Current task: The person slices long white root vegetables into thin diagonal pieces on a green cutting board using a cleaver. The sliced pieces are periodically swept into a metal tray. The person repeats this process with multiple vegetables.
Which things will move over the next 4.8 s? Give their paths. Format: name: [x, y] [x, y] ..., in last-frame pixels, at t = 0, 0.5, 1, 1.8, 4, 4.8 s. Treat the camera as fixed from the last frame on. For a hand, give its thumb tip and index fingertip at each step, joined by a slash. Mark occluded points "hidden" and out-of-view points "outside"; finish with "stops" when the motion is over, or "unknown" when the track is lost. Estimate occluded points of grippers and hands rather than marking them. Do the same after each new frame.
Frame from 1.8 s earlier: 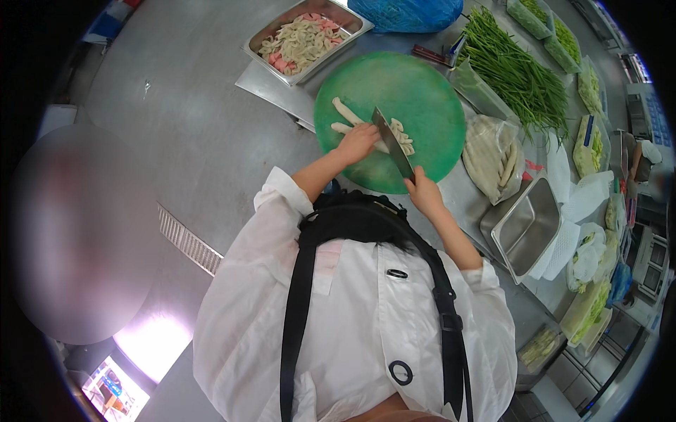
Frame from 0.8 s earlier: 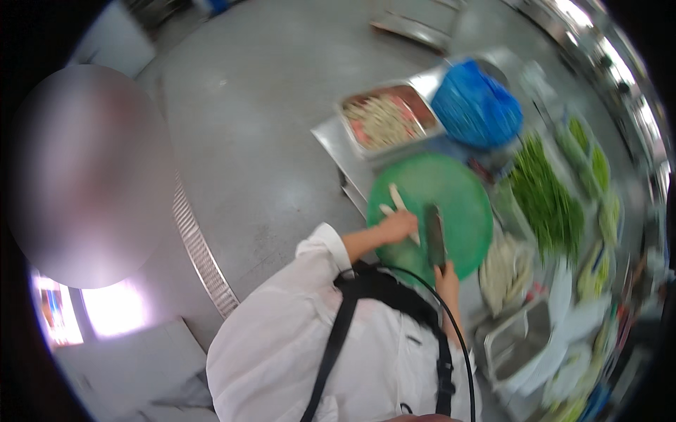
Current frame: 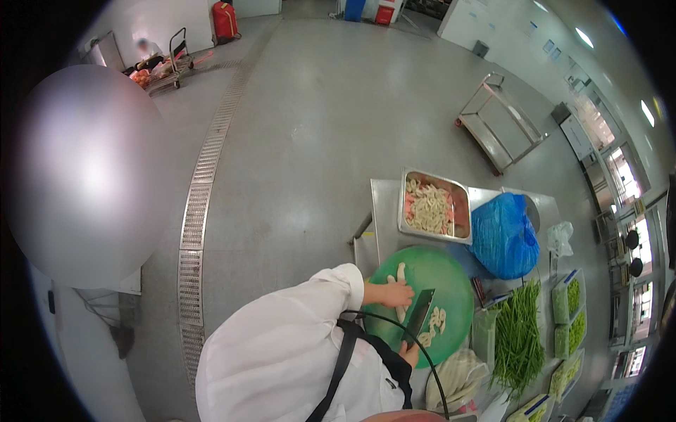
cleaver with wooden handle: [417, 320] [418, 320] [409, 324] [407, 318] [410, 294] [424, 314]
left hand: [397, 304]/[404, 304] [399, 309]/[401, 308] [393, 306]/[399, 306] [392, 303]/[398, 302] [390, 290]/[397, 290] [394, 278]/[400, 278]
right hand: [403, 343]/[412, 339] [402, 343]/[410, 342] [399, 350]/[405, 353] [396, 343]/[402, 347] [395, 318]/[402, 321] [404, 331]/[409, 336]

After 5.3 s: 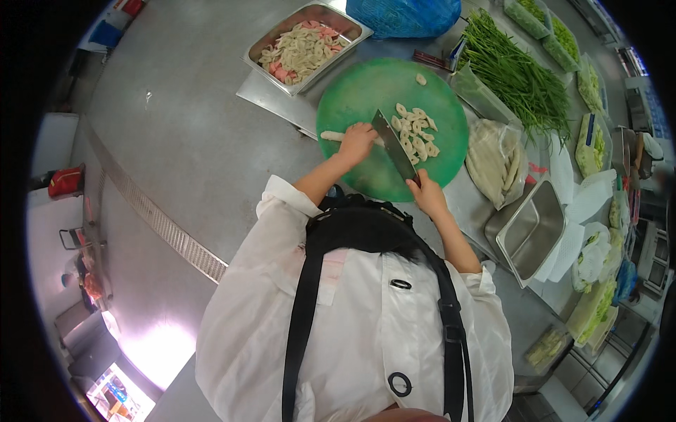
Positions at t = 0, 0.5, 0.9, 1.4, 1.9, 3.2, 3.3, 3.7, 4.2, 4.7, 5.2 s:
cleaver with wooden handle: [397, 150] [397, 159] [383, 137] [380, 131] [375, 127] [390, 128] [396, 126] [385, 145] [391, 151] [379, 142] [379, 148]
left hand: [370, 144]/[373, 140] [371, 145]/[373, 142] [367, 142]/[368, 138] [365, 139]/[365, 136] [362, 137]/[362, 135] [358, 131]/[358, 129] [361, 130]/[362, 126] [346, 145]/[347, 137] [360, 141]/[363, 138] stops
right hand: [407, 182]/[417, 180] [413, 192]/[422, 188] [396, 171]/[405, 167] [389, 165]/[400, 162] [383, 160]/[393, 158] [390, 156]/[400, 157] [397, 156]/[408, 157] [398, 173]/[408, 172] [404, 183]/[414, 180] [393, 171]/[403, 168] [395, 178]/[405, 174]

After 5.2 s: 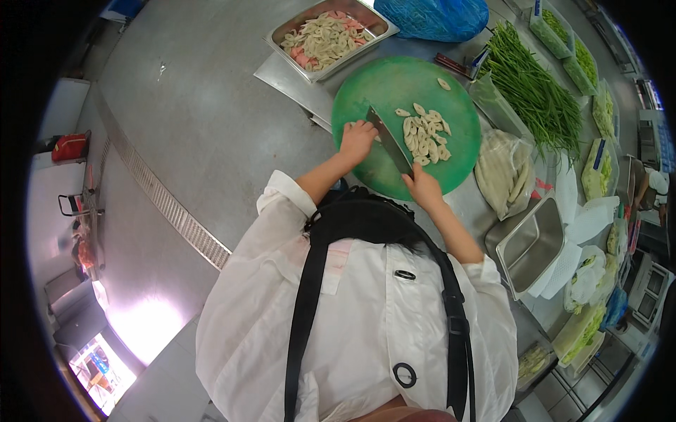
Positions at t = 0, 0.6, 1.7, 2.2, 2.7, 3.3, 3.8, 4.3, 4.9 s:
cleaver with wooden handle: [391, 143] [378, 134] [368, 126] [373, 140] [376, 143] [372, 142] [441, 152] [429, 158] [399, 110]
pair of long white vegetables: [367, 134] [363, 133] [357, 133] [353, 131] [349, 129] [348, 131] hidden hidden hidden
pile of white vegetable slices: [427, 135] [427, 135] [427, 135] [427, 135] [427, 135] [427, 135] [427, 135] [427, 128] [387, 67]
left hand: [370, 137]/[373, 135] [367, 136]/[369, 133] [359, 135]/[360, 133] [357, 134]/[357, 132] [352, 133]/[351, 131] [350, 132]/[351, 131] [364, 123]/[360, 119] [426, 138]/[415, 115] [399, 81]/[389, 64]
right hand: [403, 175]/[413, 173] [392, 165]/[402, 161] [381, 160]/[392, 156] [387, 168]/[398, 164] [392, 173]/[402, 168] [386, 171]/[397, 167] [435, 175]/[437, 183] [418, 175]/[418, 181] [393, 126]/[394, 133]

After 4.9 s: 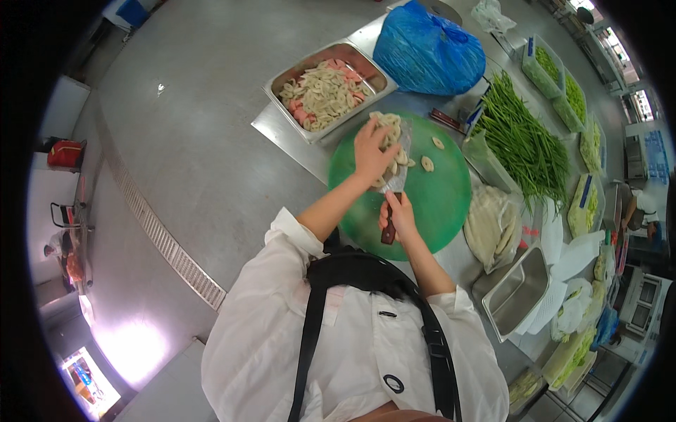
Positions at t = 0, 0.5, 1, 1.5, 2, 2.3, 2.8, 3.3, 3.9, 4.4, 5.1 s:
cleaver with wooden handle: [394, 173] [377, 122] [421, 176] [397, 190] [385, 156] [429, 187] stops
pile of white vegetable slices: [389, 146] [318, 93] hidden hidden hidden hidden hidden hidden hidden hidden hidden
left hand: [396, 144]/[387, 126] [335, 92]/[330, 80] [397, 149]/[393, 135] [402, 172]/[395, 155] [321, 85]/[302, 80] [366, 86]/[354, 75] [344, 115]/[337, 100] [342, 170]/[338, 159] [335, 191]/[329, 181] [335, 193]/[329, 183] [331, 197]/[329, 190]
right hand: [388, 191]/[389, 197] [375, 155]/[384, 154] [422, 207]/[430, 201] [385, 216]/[392, 217] [383, 192]/[392, 193] [419, 217]/[427, 212] [436, 217]/[440, 212] [488, 233]/[498, 231] [488, 222]/[505, 217] [492, 223]/[500, 219] [485, 232]/[494, 225]

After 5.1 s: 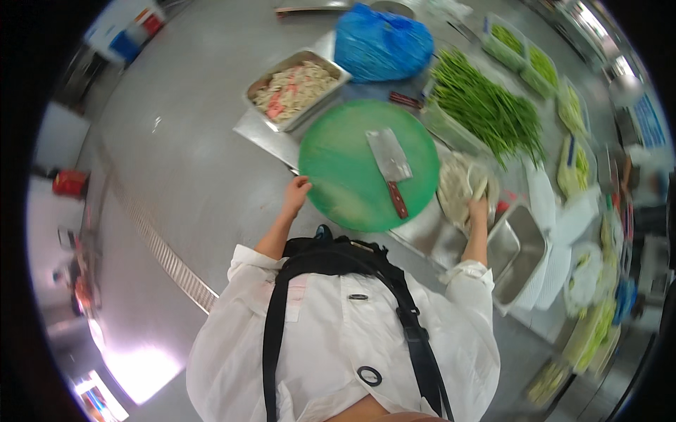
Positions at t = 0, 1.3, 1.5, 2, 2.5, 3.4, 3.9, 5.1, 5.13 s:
cleaver with wooden handle: [391, 165] [391, 165] [391, 165] [391, 165] [391, 165] [390, 162] [392, 167] [396, 200] [396, 200]
pair of long white vegetables: hidden [368, 168] [359, 188] [356, 195] [355, 188] [358, 192] [354, 189] [350, 176] [350, 176]
pair of long white vegetables: hidden [327, 159] [328, 155] [350, 163] [375, 169] [412, 151] stops
left hand: [308, 185]/[306, 180] [328, 148]/[329, 148] [327, 143]/[330, 145] [350, 155]/[354, 158] [366, 184]/[366, 171] [348, 187]/[358, 176] [340, 183]/[345, 170] [369, 196]/[373, 192] [369, 196]/[373, 192]
right hand: [465, 200]/[474, 194] [368, 194]/[376, 176] [362, 203]/[363, 182] [360, 194]/[376, 166] [376, 192]/[389, 175] [390, 205]/[395, 195] [398, 200]/[405, 189] [407, 233]/[415, 227] [408, 234]/[416, 228]

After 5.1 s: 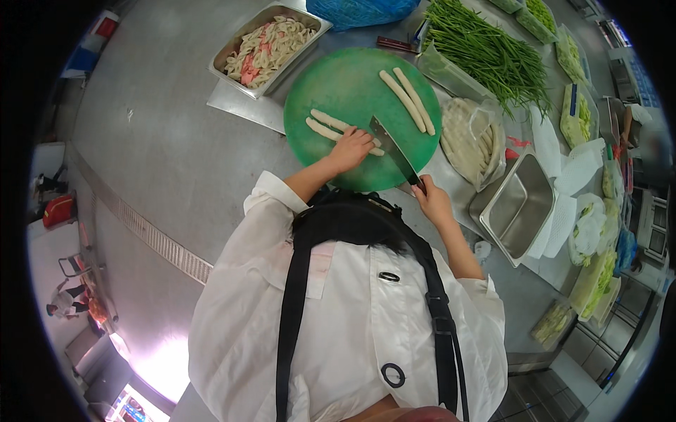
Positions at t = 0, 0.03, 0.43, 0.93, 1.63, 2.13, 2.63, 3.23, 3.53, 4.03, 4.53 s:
cleaver with wooden handle: [397, 154] [397, 154] [386, 139] [382, 143] [380, 138] [376, 136] [372, 130] [371, 139] [361, 135] [379, 137] [370, 143]
left hand: [366, 151]/[371, 146] [366, 151]/[371, 146] [366, 150]/[371, 145] [365, 152]/[371, 144] [358, 147]/[362, 143] [355, 147]/[359, 141] [352, 145]/[356, 139] [350, 145]/[353, 139] [353, 144]/[355, 141] [357, 140]/[359, 137] [347, 143]/[352, 137]
right hand: [412, 187]/[420, 180] [413, 188]/[421, 181] [398, 172]/[407, 167] [395, 174]/[406, 172] [393, 170]/[403, 167] [389, 168]/[400, 165] [384, 161]/[395, 159] [385, 169]/[396, 166] [377, 163]/[387, 159] [396, 163]/[404, 164] [389, 173]/[400, 170]

